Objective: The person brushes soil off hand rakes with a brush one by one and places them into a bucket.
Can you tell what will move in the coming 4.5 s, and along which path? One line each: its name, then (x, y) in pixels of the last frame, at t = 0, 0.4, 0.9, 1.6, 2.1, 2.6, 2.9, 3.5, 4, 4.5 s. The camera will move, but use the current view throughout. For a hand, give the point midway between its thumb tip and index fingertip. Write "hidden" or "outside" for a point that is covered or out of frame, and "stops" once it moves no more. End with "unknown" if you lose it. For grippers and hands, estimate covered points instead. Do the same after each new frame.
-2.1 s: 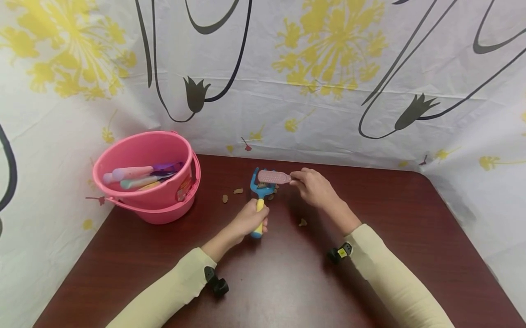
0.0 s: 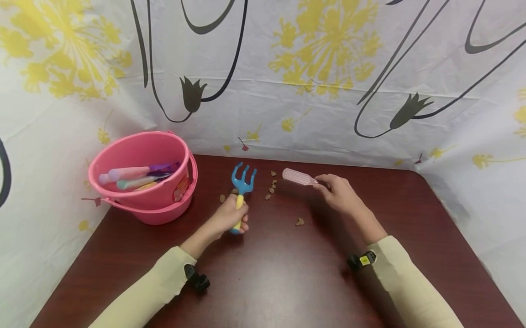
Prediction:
blue and yellow toy hand rake: (240, 197) (236, 193) (233, 188) (242, 191) stops
pink brush: (304, 179) (305, 180) (300, 176) (286, 170) (272, 173) (262, 178) (260, 181) (262, 180) (262, 180) (264, 176)
left hand: (251, 206) (244, 201) (237, 197) (240, 201) stops
right hand: (319, 183) (320, 184) (316, 180) (301, 175) (286, 176) (276, 179) (274, 182) (275, 184) (275, 183) (278, 180)

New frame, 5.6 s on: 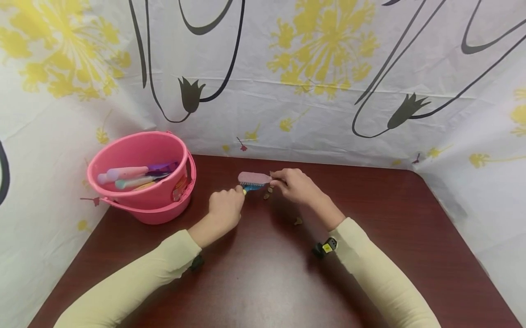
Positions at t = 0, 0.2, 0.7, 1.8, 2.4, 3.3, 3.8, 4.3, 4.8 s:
blue and yellow toy hand rake: (245, 191) (245, 192) (244, 191) (246, 191) (244, 191) (236, 182) (229, 177) (220, 166) (206, 157)
pink brush: (261, 179) (261, 180) (271, 174) (275, 171) (282, 170) (298, 178) (308, 181) (314, 182) (318, 186)
left hand: (243, 204) (243, 204) (243, 204) (244, 203) (242, 204) (235, 195) (225, 190) (215, 179) (200, 173)
right hand: (274, 180) (275, 179) (284, 177) (288, 176) (295, 174) (311, 181) (321, 185) (327, 188) (331, 191)

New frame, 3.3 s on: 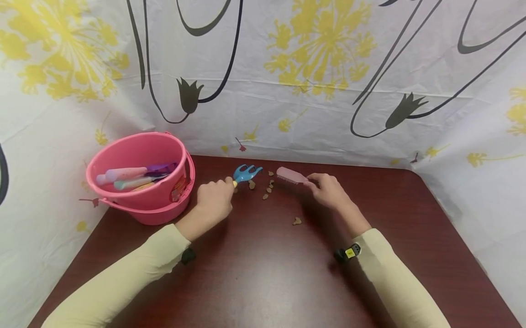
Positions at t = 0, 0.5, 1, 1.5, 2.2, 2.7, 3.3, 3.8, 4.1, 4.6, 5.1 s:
blue and yellow toy hand rake: (235, 182) (228, 177) (218, 166) (204, 157) (174, 148) (145, 138) (130, 147) (136, 154) (139, 158) (144, 161) (147, 165)
pink brush: (297, 178) (307, 180) (312, 182) (316, 186) (321, 184) (328, 185) (333, 183) (337, 186) (338, 186) (335, 187) (335, 191)
left hand: (233, 196) (224, 190) (214, 179) (199, 173) (171, 164) (142, 154) (119, 163) (132, 167) (137, 166) (142, 169) (147, 177)
right hand: (310, 181) (319, 185) (325, 188) (329, 191) (334, 190) (341, 191) (345, 191) (350, 193) (350, 194) (348, 196) (349, 199)

